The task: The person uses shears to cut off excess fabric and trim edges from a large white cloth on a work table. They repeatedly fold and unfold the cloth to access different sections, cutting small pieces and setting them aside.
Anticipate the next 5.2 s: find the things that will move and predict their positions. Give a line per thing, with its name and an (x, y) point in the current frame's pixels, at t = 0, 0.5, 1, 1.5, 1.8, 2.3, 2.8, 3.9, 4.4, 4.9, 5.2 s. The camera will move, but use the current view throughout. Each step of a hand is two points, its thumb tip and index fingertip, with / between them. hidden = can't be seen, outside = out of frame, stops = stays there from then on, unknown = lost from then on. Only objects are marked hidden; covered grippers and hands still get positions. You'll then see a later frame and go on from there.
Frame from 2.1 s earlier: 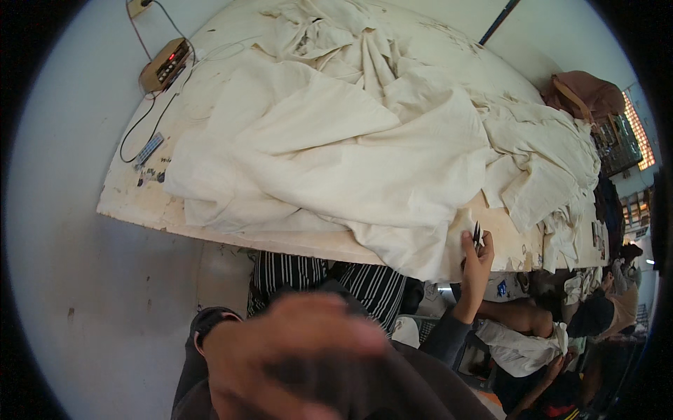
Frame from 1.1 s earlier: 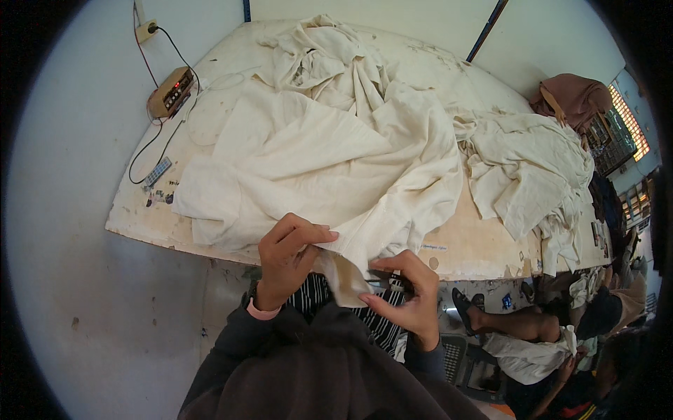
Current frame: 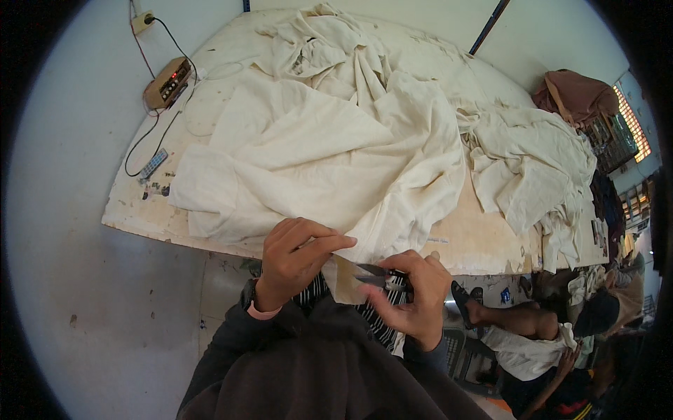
black thread snips: (383, 278) (413, 248) (401, 261) (549, 207) (491, 240) (391, 232) (421, 211) (365, 258) (405, 242) (448, 203) (439, 203)
off-white cloth shirt: (326, 163) (327, 160) (330, 162) (341, 176) (333, 168) (334, 161) (341, 171) (336, 173) (334, 171) (339, 177) (338, 179)
left hand: (334, 244)/(347, 240) (356, 251)/(362, 249) (359, 256)/(368, 250) (318, 229)/(320, 210) (299, 249)/(309, 252) (315, 254)/(293, 207) (315, 230)/(318, 240) (328, 269)/(329, 250) (310, 254)/(305, 237) (284, 232)/(284, 228) (283, 223)/(284, 221)
right hand: (367, 279)/(382, 267) (390, 250)/(409, 233) (385, 257)/(391, 249) (530, 205)/(529, 200) (466, 232)/(473, 223) (377, 237)/(380, 222) (408, 213)/(401, 219) (348, 260)/(370, 256) (381, 239)/(386, 234) (431, 200)/(430, 210) (425, 202)/(423, 212)

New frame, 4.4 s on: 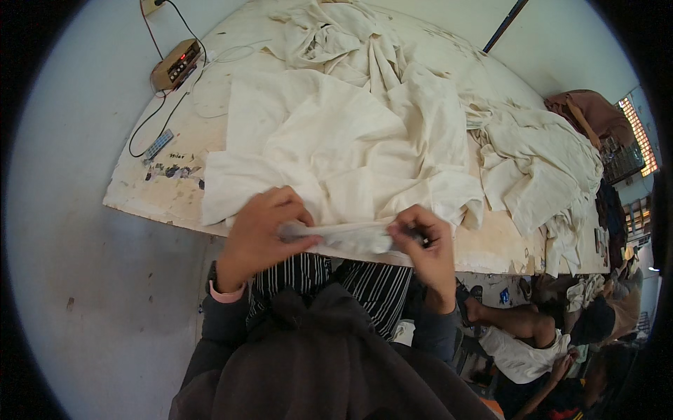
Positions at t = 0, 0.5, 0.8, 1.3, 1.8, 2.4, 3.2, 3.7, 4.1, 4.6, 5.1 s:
black thread snips: (413, 234) (458, 198) (449, 197) (432, 200) (415, 212) (414, 212) (412, 212) (377, 222) (374, 224) (387, 207) (379, 237)
left hand: (316, 242)/(311, 224) (290, 218)/(290, 214) (289, 209)/(290, 207) (366, 246)/(371, 233) (359, 214)/(356, 211) (356, 222)/(355, 215) (357, 223)/(354, 214) (357, 219)/(354, 210) (357, 219)/(353, 211) (335, 203)/(331, 194) (346, 240)/(368, 239)
right hand: (389, 230)/(394, 225) (441, 193)/(439, 204) (434, 195)/(432, 205) (416, 196)/(413, 204) (404, 209)/(408, 216) unknown

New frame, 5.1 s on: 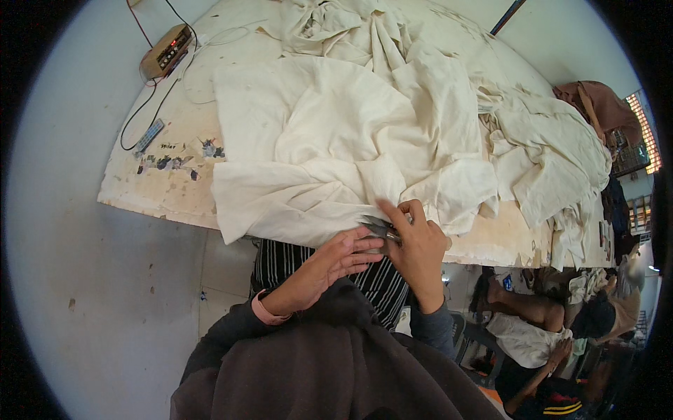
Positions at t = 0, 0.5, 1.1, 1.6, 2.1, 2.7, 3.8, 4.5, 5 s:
black thread snips: (382, 228) (377, 246) (368, 274) (413, 286) (403, 288) (429, 254) (547, 261) (617, 159) (486, 248)
off-white cloth shirt: (352, 149) (351, 156) (354, 161) (353, 154) (349, 149) (340, 145) (380, 173) (388, 27) (354, 165)
left hand: (346, 233)/(370, 230) (349, 254)/(353, 234) (356, 271)/(360, 256) (347, 248)/(344, 225) (340, 230)/(341, 217) (312, 240)/(332, 221) (293, 213)/(270, 131) (73, 91)/(82, 44) (206, 206)/(216, 178)
right hand: (390, 235)/(383, 204) (376, 270)/(367, 259) (377, 266)/(369, 244) (369, 270)/(380, 254) (373, 272)/(373, 261) (417, 241)/(423, 216) (533, 239)/(541, 219) (595, 144)/(604, 118) (478, 250)/(471, 225)

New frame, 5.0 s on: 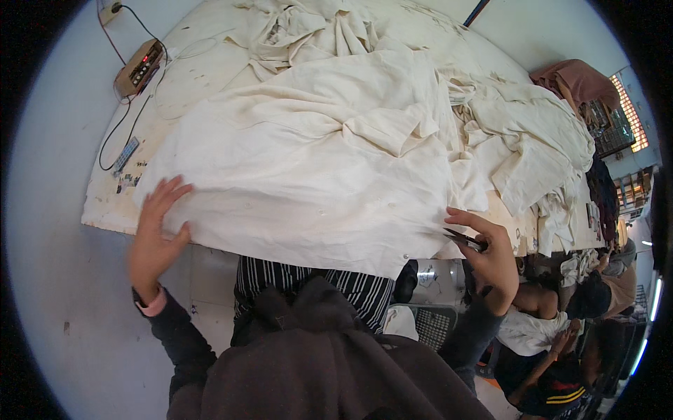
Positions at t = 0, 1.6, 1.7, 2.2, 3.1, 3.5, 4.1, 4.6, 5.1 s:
black thread snips: (467, 240) (337, 221) (338, 222) (278, 208) (217, 193) (282, 205) (366, 239) (426, 197) (400, 189)
off-white cloth shirt: (321, 168) (292, 170) (289, 171) (280, 171) (261, 164) (265, 169) (283, 168) (334, 145) (366, 147)
left hand: (181, 221)/(188, 192) (292, 281)/(282, 277) (279, 276)/(267, 273) (224, 236)/(210, 236) (196, 241)/(180, 241) (227, 250)/(207, 240) (233, 241)/(231, 219) (292, 229)/(285, 201) (331, 255)/(338, 229)
right hand: (459, 243)/(449, 218) (334, 224)/(346, 223) (334, 223)/(347, 222) (273, 213)/(286, 206) (211, 196)/(221, 180) (276, 209)/(285, 198) (353, 242)/(345, 226) (407, 190)/(412, 164) (382, 185)/(387, 173)

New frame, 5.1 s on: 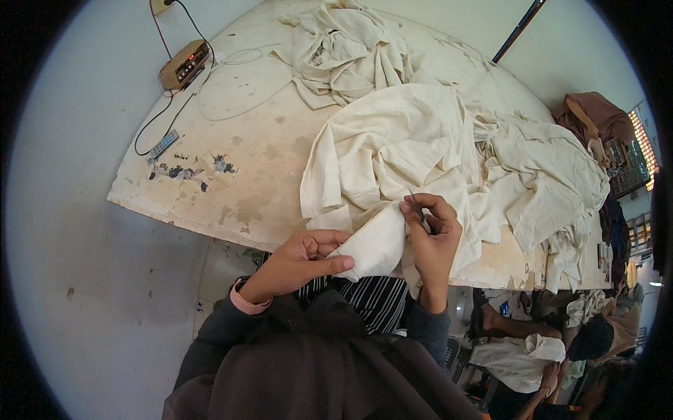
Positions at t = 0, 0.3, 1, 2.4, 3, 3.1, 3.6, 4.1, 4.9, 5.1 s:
black thread snips: (421, 214) (416, 238) (397, 254) hidden hidden hidden hidden hidden (400, 202) (399, 197)
off-white cloth shirt: (394, 173) (389, 170) (392, 172) (403, 170) (403, 171) (398, 171) (398, 172) (391, 161) (397, 134) (397, 133)
left hand: (352, 266)/(360, 245) (344, 256)/(352, 210) (348, 253)/(353, 195) (368, 173)/(384, 155) (373, 175)/(388, 155) (371, 175)/(387, 154) (373, 176)/(389, 155) (364, 178)/(379, 136) (362, 221)/(376, 152) (364, 222)/(380, 155)
right hand: (405, 209)/(410, 198) (392, 241)/(410, 216) (374, 260)/(368, 233) outside (515, 416)/(496, 411) (521, 413)/(504, 408) (530, 409)/(521, 402) outside (399, 211)/(411, 183) (400, 210)/(411, 181)

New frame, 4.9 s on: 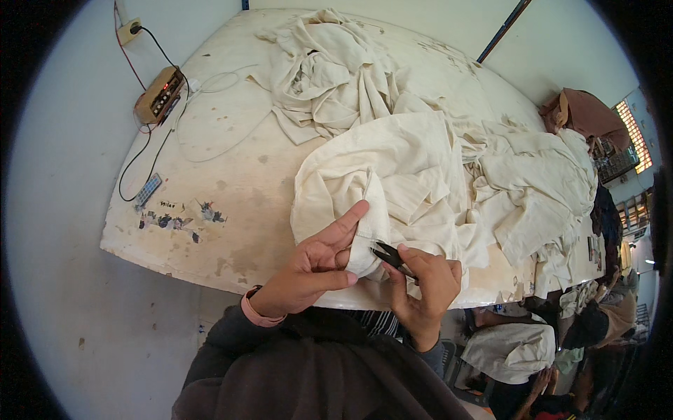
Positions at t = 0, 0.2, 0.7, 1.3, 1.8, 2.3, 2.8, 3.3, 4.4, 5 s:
black thread snips: (391, 258) (390, 253) (423, 271) (378, 268) (370, 271) (369, 270) (481, 235) (355, 268) (363, 257) (417, 286)
off-white cloth shirt: (387, 191) (387, 190) (388, 195) (380, 201) (383, 202) (381, 201) (386, 201) (374, 199) (382, 208) (367, 212)
left hand: (356, 285)/(366, 207) (358, 286)/(370, 210) (334, 240)/(344, 217) (338, 252)/(302, 216) (344, 255)/(308, 212) (338, 247)/(309, 208) (342, 244)/(343, 244) (266, 183)/(279, 171) (316, 250)/(319, 202) (239, 207)/(244, 186)
right hand: (390, 264)/(402, 244) (391, 261)/(402, 240) (380, 277)/(393, 233) (358, 276)/(376, 261) (352, 274)/(369, 266) (348, 277)/(360, 262) (455, 234)/(463, 209) (369, 244)/(355, 239) (347, 262)/(355, 247) (406, 296)/(421, 265)

